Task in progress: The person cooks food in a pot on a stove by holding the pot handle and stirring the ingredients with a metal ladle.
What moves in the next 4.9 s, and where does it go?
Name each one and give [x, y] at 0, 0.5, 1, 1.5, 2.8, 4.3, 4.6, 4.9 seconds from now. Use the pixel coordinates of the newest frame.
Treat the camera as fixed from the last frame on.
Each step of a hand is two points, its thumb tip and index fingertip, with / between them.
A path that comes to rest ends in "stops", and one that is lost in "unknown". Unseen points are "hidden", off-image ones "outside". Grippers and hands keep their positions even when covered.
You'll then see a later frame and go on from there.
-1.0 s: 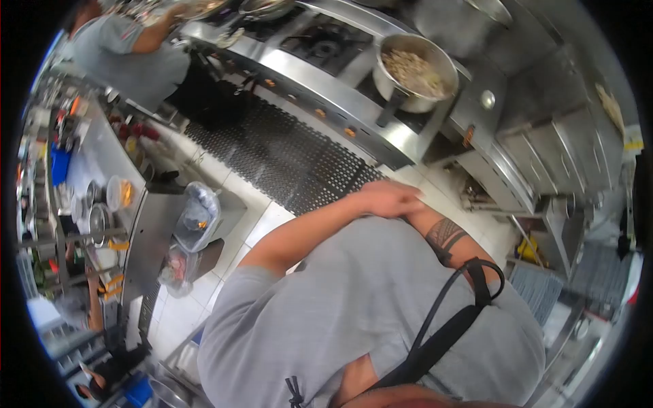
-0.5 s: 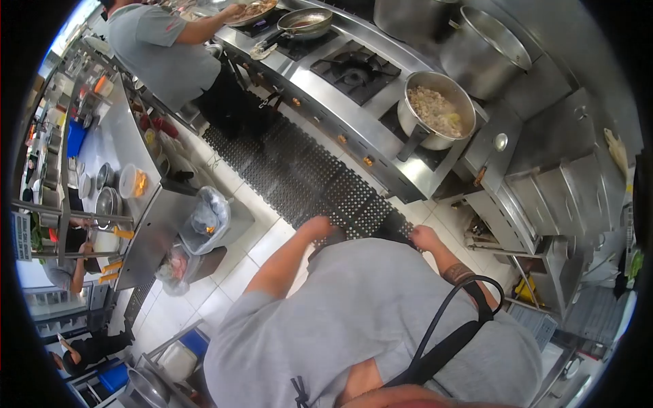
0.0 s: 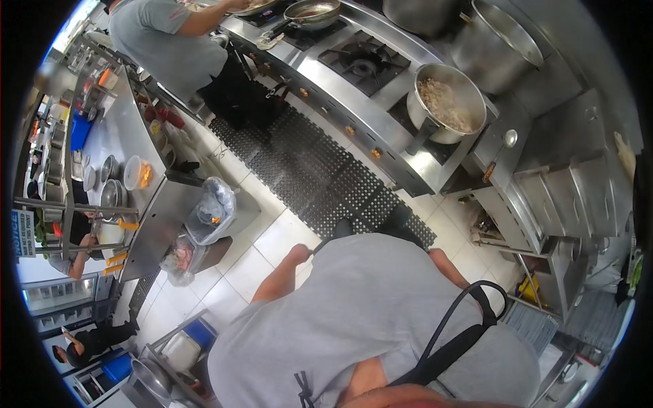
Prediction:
left hand: [312, 253]/[305, 258] [314, 231]/[312, 233] [315, 245]/[314, 243] [317, 236]/[318, 238] [313, 243]/[316, 240] stops

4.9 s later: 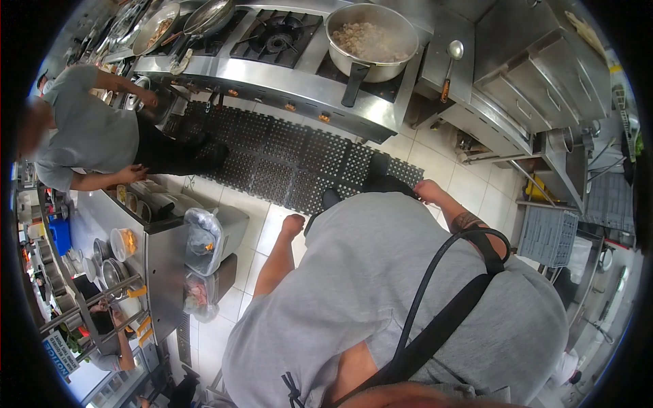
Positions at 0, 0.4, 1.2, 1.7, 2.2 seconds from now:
left hand: [304, 227]/[302, 224] [304, 226]/[302, 223] [303, 227]/[302, 224] [321, 160]/[324, 165] [335, 136]/[328, 140]
right hand: [415, 190]/[417, 194] [415, 190]/[416, 194] [416, 194]/[418, 197] [419, 187]/[421, 190] [434, 160]/[432, 163]

